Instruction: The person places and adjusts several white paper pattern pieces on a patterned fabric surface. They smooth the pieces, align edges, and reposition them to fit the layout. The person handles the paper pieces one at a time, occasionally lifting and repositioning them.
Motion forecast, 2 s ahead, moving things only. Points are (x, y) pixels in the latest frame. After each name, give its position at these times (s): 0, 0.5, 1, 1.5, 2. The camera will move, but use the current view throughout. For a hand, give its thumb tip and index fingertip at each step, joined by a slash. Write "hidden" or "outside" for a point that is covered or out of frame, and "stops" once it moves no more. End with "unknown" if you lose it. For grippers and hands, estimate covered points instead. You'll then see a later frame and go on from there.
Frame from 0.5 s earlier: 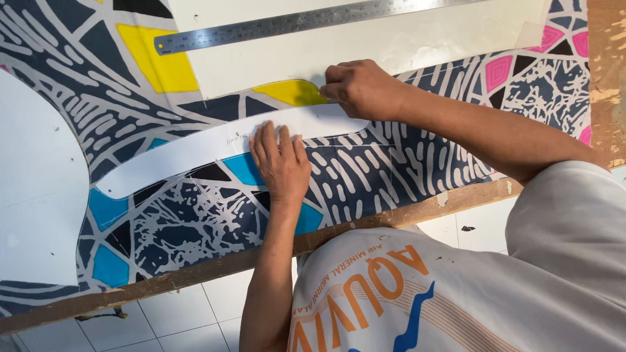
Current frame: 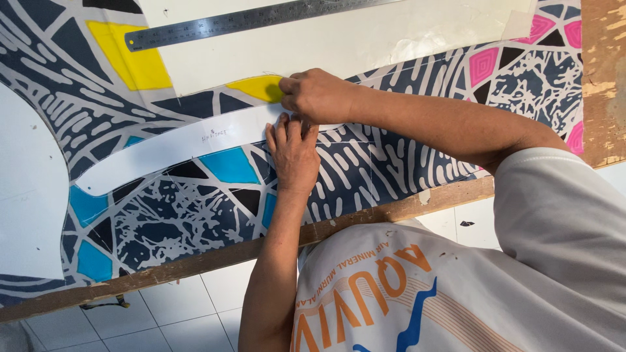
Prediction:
long curved white paper pattern piece: (205, 138) (205, 138) (215, 135) outside outside
small piece of tailor's chalk: (350, 113) (395, 134) (436, 153) (485, 131) (410, 226)
left hand: (311, 138)/(316, 118) (306, 133)/(310, 114) (297, 116)/(291, 103) outside outside
right hand: (297, 112)/(294, 104) (430, 131)/(419, 126) (445, 159)/(441, 150) (488, 137)/(488, 133) (418, 226)/(415, 227)

